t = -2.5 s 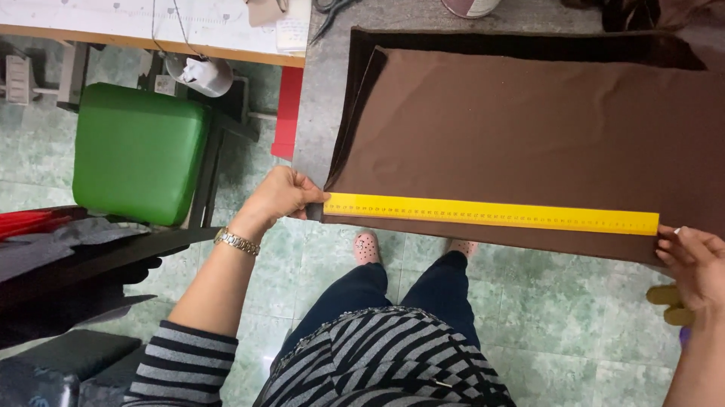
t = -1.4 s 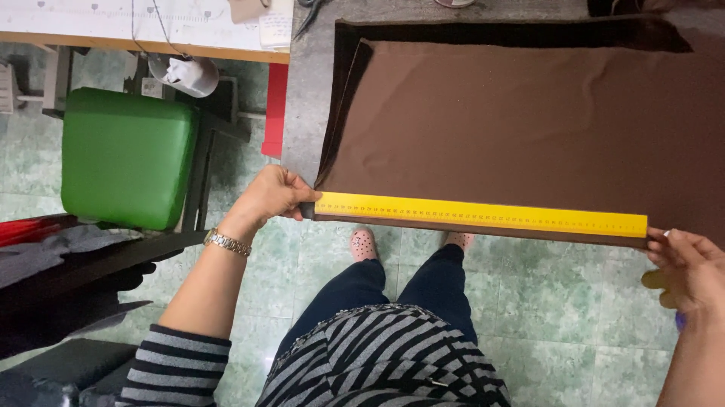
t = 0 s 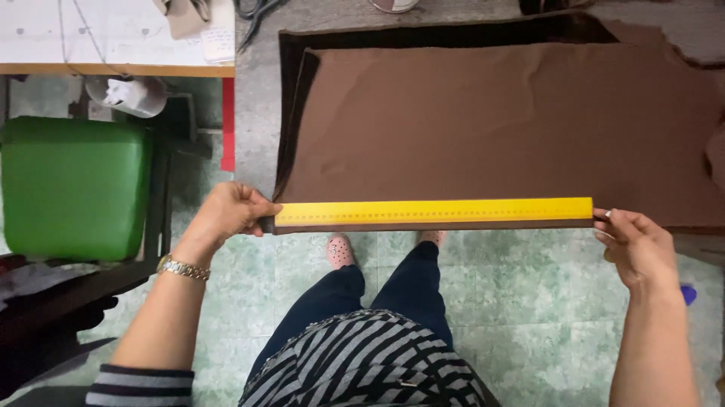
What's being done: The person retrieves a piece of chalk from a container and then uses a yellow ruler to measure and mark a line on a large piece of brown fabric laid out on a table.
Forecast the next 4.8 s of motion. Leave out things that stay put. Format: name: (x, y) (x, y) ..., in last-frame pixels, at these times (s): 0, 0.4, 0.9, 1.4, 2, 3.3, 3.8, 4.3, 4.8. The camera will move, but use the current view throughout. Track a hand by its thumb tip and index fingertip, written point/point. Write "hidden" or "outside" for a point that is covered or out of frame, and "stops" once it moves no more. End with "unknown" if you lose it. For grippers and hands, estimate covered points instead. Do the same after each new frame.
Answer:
yellow ruler: (434, 211) (422, 208) (418, 209) (420, 210) (428, 212) (429, 211) (422, 212) stops
small white chalk piece: (608, 213) (614, 209) (617, 208) (619, 212) (613, 214) (612, 216) (613, 215) (688, 217) (660, 219)
right hand: (611, 211)/(613, 217) (620, 206)/(618, 212) (623, 206)/(623, 212) (624, 209)/(623, 216) (617, 211)/(615, 217) (616, 214)/(615, 218) (618, 213)/(618, 219) (696, 215)/(689, 221) (662, 218)/(661, 221)

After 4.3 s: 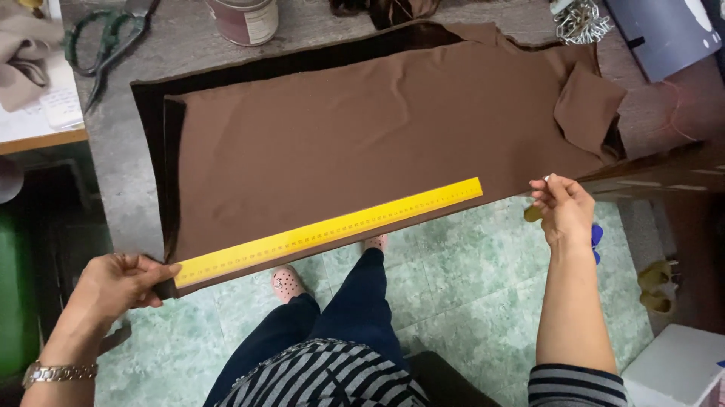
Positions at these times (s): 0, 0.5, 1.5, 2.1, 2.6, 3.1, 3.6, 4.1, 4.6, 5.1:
yellow ruler: (330, 230) (329, 230) (342, 226) (331, 232) (356, 226) (352, 226) (345, 227) (340, 229) stops
small white chalk piece: (547, 177) (527, 184) (530, 201) (525, 187) (506, 179) (501, 181) (499, 182) (498, 184) (499, 184) (504, 189)
left hand: (180, 270)/(167, 278) (179, 268)/(165, 280) (238, 232)/(219, 243) (435, 202)/(435, 195) (240, 224)/(238, 219) (164, 270)/(161, 272) (179, 277)/(172, 282) (183, 276)/(171, 279) (183, 277)/(171, 281) (301, 236)/(295, 227)
right hand: (552, 175)/(550, 181) (529, 184)/(529, 186) (533, 202)/(531, 208) (528, 190)/(525, 192) (507, 179)/(510, 185) (501, 182)/(504, 187) (502, 186)/(501, 186) (502, 185)/(501, 189) (502, 186)/(501, 188) (507, 192)/(507, 194)

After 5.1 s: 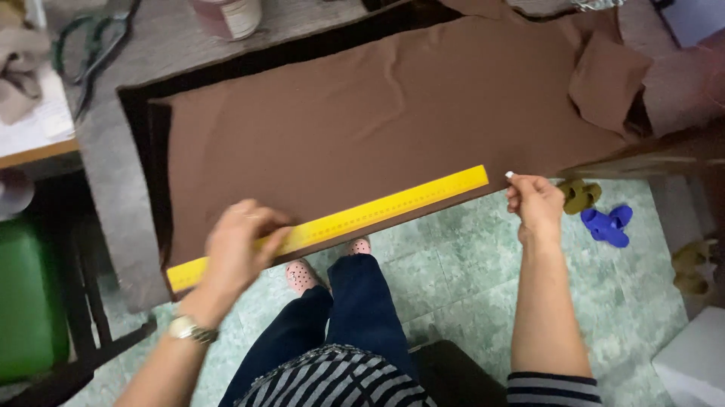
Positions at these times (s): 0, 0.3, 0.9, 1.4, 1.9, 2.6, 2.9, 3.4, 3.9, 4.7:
yellow ruler: (328, 226) (328, 229) (369, 215) (353, 222) (352, 218) (346, 222) stops
small white chalk piece: (510, 174) (498, 186) (500, 187) (488, 187) (485, 189) (464, 196) (473, 194) (464, 194) (442, 205) (456, 197)
left hand: (291, 234)/(284, 225) (413, 209)/(416, 203) (435, 194)/(451, 189) (433, 196)/(468, 185) (434, 195)/(470, 182) (433, 195)/(472, 182) (435, 195)/(474, 181) (433, 196)/(473, 181) (434, 195)/(470, 181) (424, 198)/(460, 187)
right hand: (513, 178)/(513, 180) (500, 189)/(499, 195) (502, 194)/(500, 196) (492, 193)/(487, 194) (491, 195)/(486, 196) (468, 203)/(464, 203) (477, 202)/(473, 202) (472, 203)/(465, 202) (445, 210)/(441, 212) (459, 203)/(456, 206)

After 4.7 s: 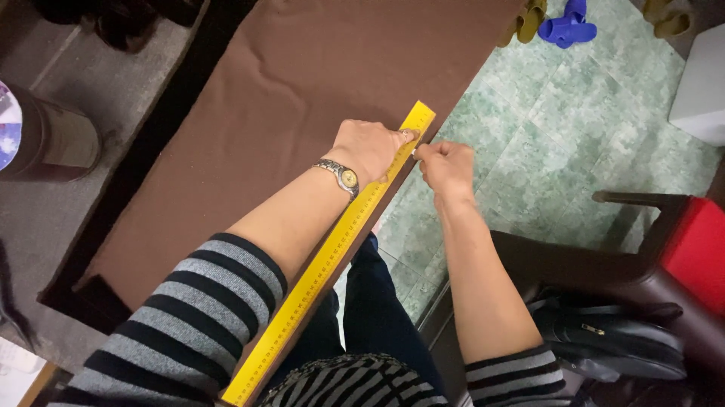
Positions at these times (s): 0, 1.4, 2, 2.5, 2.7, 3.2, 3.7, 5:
small white chalk piece: (413, 151) (399, 173) (403, 167) (397, 177) (403, 169) (396, 178) (401, 178) (391, 187)
left hand: (385, 176)/(411, 139) (389, 177)/(396, 157) (387, 181)/(400, 152) (383, 181)/(403, 152) (384, 181)/(402, 151) (384, 181)/(401, 150) (386, 181)/(394, 162) (378, 193)/(394, 162)
right hand: (420, 155)/(419, 159) (405, 176)/(406, 180) (412, 171)/(408, 176) (404, 180)/(399, 184) (409, 171)/(404, 175) (404, 180)/(404, 184) (408, 184)/(404, 184) (398, 191)/(398, 195)

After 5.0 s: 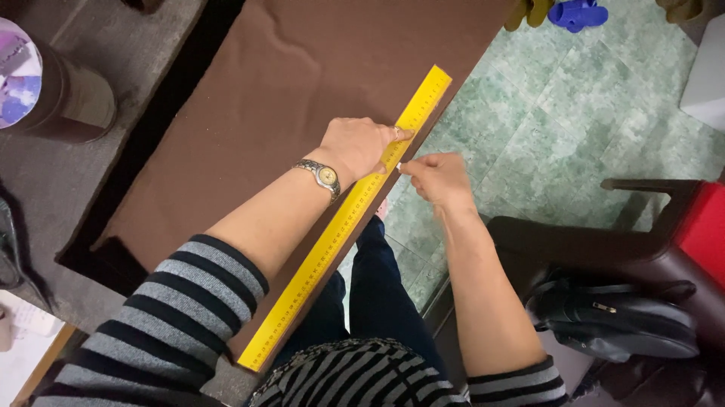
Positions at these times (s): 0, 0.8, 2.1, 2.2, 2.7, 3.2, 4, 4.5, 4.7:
small white chalk piece: (399, 166) (388, 181) (385, 182) (384, 185) (386, 167) (383, 167) (391, 185) (391, 176) (390, 178)
left hand: (386, 171)/(402, 140) (385, 170)/(396, 147) (375, 182)/(385, 158) (375, 184)/(385, 159) (376, 186)/(377, 162) (375, 184)/(378, 155) (372, 191)/(387, 160) (366, 193)/(381, 164) (367, 196)/(376, 177)
right hand: (406, 170)/(405, 174) (395, 186)/(393, 189) (397, 183)/(392, 184) (398, 187)/(392, 190) (398, 166)/(394, 162) (390, 172)/(390, 167) (394, 184)/(395, 178) stops

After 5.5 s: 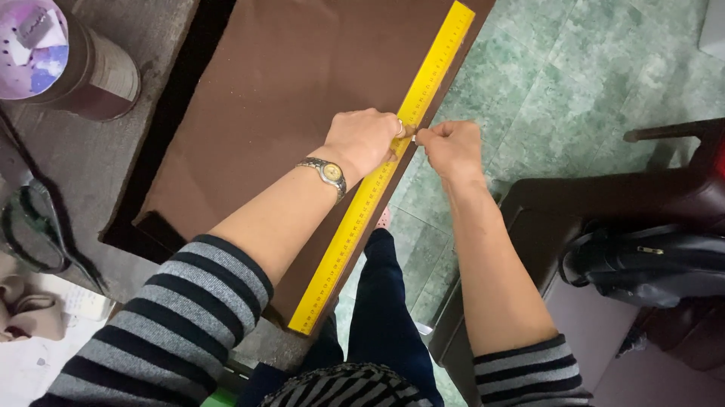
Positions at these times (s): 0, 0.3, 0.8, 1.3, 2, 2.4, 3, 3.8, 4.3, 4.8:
yellow ruler: (383, 167) (383, 168) (383, 168) (383, 167) (383, 168) (384, 167) (386, 164) (391, 155) (391, 153) (393, 149)
small white chalk piece: (413, 138) (406, 153) (411, 146) (403, 163) (400, 169) (407, 169) (393, 180) (398, 173) (387, 195) (398, 178)
left hand: (396, 158)/(396, 146) (395, 158)/(395, 146) (394, 162)/(395, 145) (393, 163)/(394, 146) (389, 165)/(394, 145) (390, 169)/(393, 146) (387, 179)/(391, 148) (382, 194)/(387, 166) stops
right hand: (427, 141)/(420, 144) (417, 155)/(416, 160) (421, 148)/(418, 152) (412, 163)/(411, 167) (407, 170)/(407, 176) (416, 172)/(413, 176) (400, 180)/(400, 186) (408, 176)/(403, 179) (394, 195)/(393, 199) (406, 183)/(403, 184)

